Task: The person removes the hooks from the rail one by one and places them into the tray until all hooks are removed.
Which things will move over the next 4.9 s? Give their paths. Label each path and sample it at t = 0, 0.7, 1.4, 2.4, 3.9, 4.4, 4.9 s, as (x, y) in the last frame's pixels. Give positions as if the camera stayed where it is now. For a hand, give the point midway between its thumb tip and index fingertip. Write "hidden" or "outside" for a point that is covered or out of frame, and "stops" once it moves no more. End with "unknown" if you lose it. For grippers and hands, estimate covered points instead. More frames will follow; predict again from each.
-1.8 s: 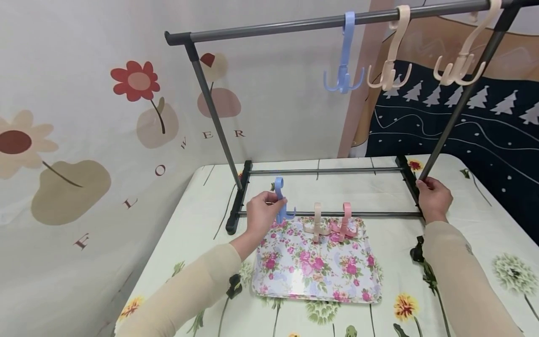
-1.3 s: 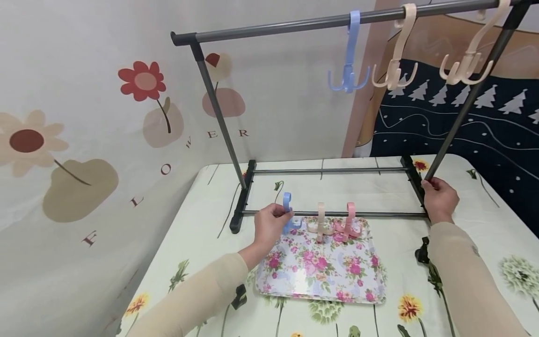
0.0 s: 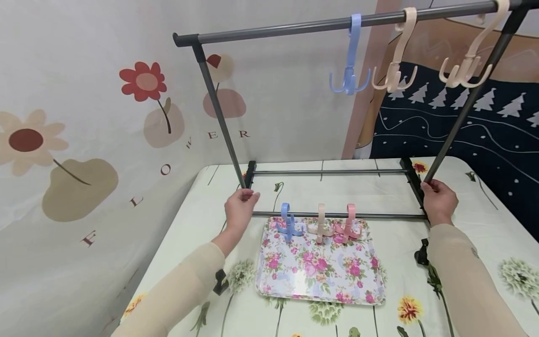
left hand: (249, 193) (229, 173) (233, 173) (236, 177) stops
right hand: (421, 182) (421, 182) (423, 181) (468, 103) unknown

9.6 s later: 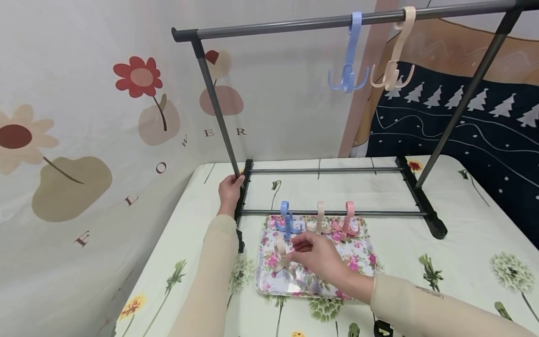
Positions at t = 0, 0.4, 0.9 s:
right hand: (282, 252) (298, 225) unknown

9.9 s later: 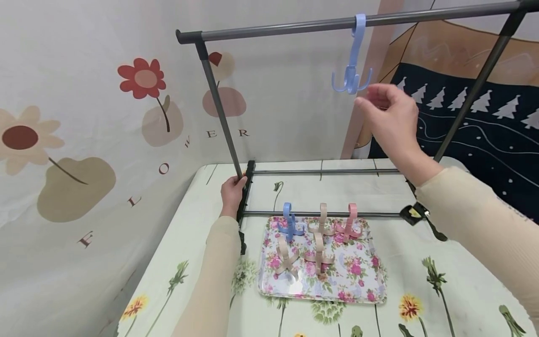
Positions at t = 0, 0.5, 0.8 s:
right hand: (356, 94) (353, 59) unknown

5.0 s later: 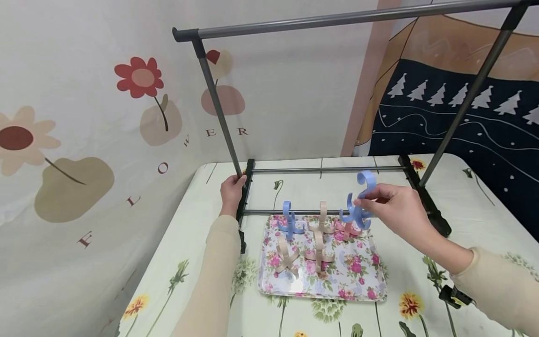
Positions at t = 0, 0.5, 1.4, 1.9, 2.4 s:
blue plastic hook: (360, 201) (361, 216) (354, 246) (353, 249) hidden
right hand: (352, 202) (352, 217) (348, 246) (348, 250) unknown

